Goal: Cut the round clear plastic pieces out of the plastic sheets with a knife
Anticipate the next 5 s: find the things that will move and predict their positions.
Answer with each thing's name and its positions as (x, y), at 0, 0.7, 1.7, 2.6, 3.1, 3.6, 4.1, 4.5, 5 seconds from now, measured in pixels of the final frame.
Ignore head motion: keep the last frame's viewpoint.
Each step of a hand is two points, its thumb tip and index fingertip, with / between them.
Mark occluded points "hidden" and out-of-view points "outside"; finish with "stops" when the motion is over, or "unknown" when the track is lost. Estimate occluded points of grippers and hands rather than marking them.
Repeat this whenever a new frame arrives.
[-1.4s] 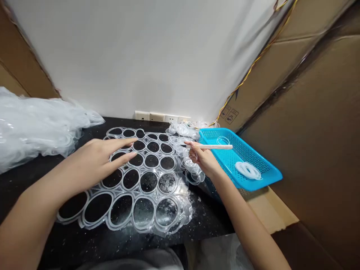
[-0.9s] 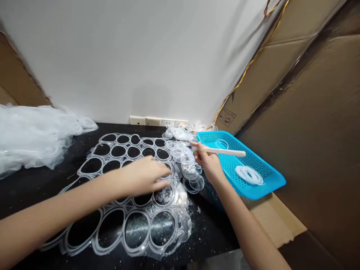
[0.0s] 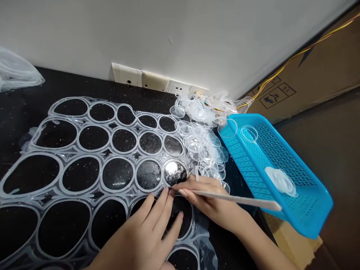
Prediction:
knife with long white handle: (225, 197) (235, 213) (302, 150) (257, 227) (256, 208) (240, 195) (261, 215) (260, 218) (291, 249)
bunch of thin clear plastic rings: (197, 175) (203, 175) (236, 133) (200, 257) (191, 255) (189, 234) (180, 238) (187, 245) (192, 252)
left hand: (180, 265)/(180, 213) (181, 268)/(182, 213) outside/(185, 220) outside/(197, 189) unknown
right hand: (182, 192)/(171, 189) (190, 202)/(177, 190) (252, 123)/(242, 116) unknown

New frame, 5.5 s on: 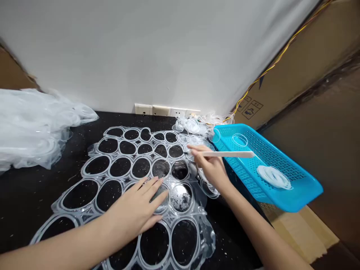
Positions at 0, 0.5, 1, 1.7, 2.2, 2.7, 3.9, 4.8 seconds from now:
knife with long white handle: (219, 154) (187, 164) (188, 167) (191, 191) (204, 147) hidden (204, 136) (203, 132)
clear plastic sheet with round holes: (138, 192) (138, 192) (138, 192) (138, 192) (138, 192) (138, 192) (148, 180) (134, 174)
bunch of thin clear plastic rings: (193, 167) (184, 163) (176, 159) (179, 163) (180, 142) hidden (186, 148) (181, 146)
left hand: (163, 217)/(172, 194) (161, 234)/(171, 198) (166, 232)/(170, 196) (167, 221)/(169, 200) (168, 230)/(172, 204) (168, 230)/(171, 203) (124, 144)/(125, 140) (109, 156)/(116, 149)
right hand: (193, 149)/(188, 147) (164, 173)/(159, 173) (165, 175)/(159, 175) (169, 186)/(162, 179) (183, 138)/(178, 134) unknown

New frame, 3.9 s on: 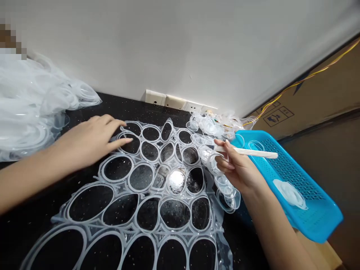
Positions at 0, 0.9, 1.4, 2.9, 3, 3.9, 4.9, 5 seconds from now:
knife with long white handle: (243, 151) (243, 146) (182, 171) (230, 125) (232, 126) (218, 139) (223, 137) (218, 134)
clear plastic sheet with round holes: (157, 185) (145, 182) stops
bunch of thin clear plastic rings: (214, 160) (206, 155) (165, 163) (203, 130) (202, 136) (191, 152) (195, 153) (189, 149)
left hand: (137, 146)/(136, 138) (118, 161)/(125, 149) (150, 236)/(152, 204) (148, 240)/(154, 210) (149, 242)/(155, 210) (148, 242)/(153, 212) (114, 195)/(126, 182) (91, 179)/(106, 162)
right hand: (224, 142)/(214, 142) (212, 140)/(204, 140) (151, 182)/(146, 185) (205, 118)/(201, 114) (207, 120)/(202, 118) (199, 132)/(190, 135) (203, 128)/(196, 127) (200, 127)/(190, 129)

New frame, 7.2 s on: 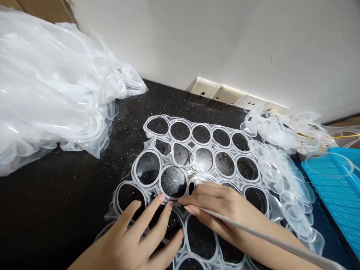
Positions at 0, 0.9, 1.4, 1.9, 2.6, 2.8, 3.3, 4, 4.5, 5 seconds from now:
knife with long white handle: (256, 235) (233, 210) (341, 148) (318, 147) (300, 206) (284, 213) (292, 221) (277, 191) outside (197, 171)
bunch of thin clear plastic rings: hidden (196, 155) (253, 126) (262, 185) (232, 183) (230, 186) (234, 183) (237, 197) (263, 165) (176, 158)
left hand: outside/(181, 234) outside/(182, 236) outside/(182, 236) outside/(182, 233) outside/(184, 234) outside/(185, 237) outside/(184, 236) outside/(184, 234) (166, 243)/(170, 204) (158, 253)/(160, 207)
right hand: (188, 209)/(175, 206) (197, 173)/(182, 159) (264, 106)/(248, 99) (267, 134)/(242, 138) (242, 173)/(224, 165) (230, 180)/(213, 172) (234, 190)/(214, 182) (235, 178)/(213, 175) (278, 143)/(246, 138) (159, 176)/(152, 183)

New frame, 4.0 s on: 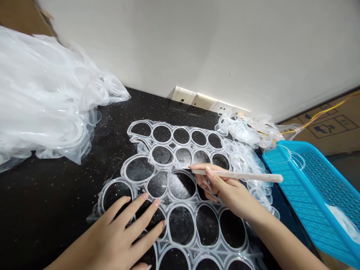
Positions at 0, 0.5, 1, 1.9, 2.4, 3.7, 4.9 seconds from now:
knife with long white handle: (233, 175) (277, 149) (173, 166) (188, 185) (165, 208) (225, 173) (194, 160)
bunch of thin clear plastic rings: (207, 184) (218, 154) (156, 156) (157, 161) (157, 160) (181, 158) hidden
left hand: (156, 259)/(166, 225) (147, 232)/(151, 197) (141, 245)/(143, 203) (134, 259)/(148, 206) (136, 260)/(145, 211) (121, 185)/(134, 176) (162, 209)/(162, 183)
right hand: (204, 169)/(189, 169) (225, 136)/(207, 135) (140, 173)/(134, 181) (148, 184)/(138, 186) (144, 187)/(132, 178) (183, 162)/(171, 159) (167, 168)/(158, 169)

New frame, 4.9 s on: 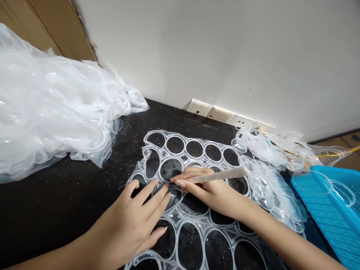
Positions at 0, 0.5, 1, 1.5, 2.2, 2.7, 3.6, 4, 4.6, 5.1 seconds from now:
knife with long white handle: (207, 178) (207, 181) (218, 202) (191, 189) (302, 117) (349, 177) (329, 197) (353, 193) (331, 191) outside
bunch of thin clear plastic rings: hidden hidden (193, 170) (212, 155) (238, 136) (255, 160) (248, 193) (265, 194) (260, 196) (280, 197)
left hand: (170, 226)/(172, 197) (171, 226)/(171, 198) (170, 234)/(172, 200) (170, 238)/(173, 203) (167, 238)/(175, 204) (166, 218)/(177, 200) (241, 191)/(224, 185) (251, 207)/(235, 201) (247, 222)/(247, 227) (224, 237)/(242, 232)
right hand: (179, 183)/(170, 183) (179, 185)/(170, 184) (185, 193)/(174, 182) (178, 166)/(168, 159) (248, 108)/(238, 110) (262, 158)/(245, 151) (267, 181)/(240, 168) (292, 160)/(258, 149) (283, 163)/(258, 157) (315, 157)/(273, 148)

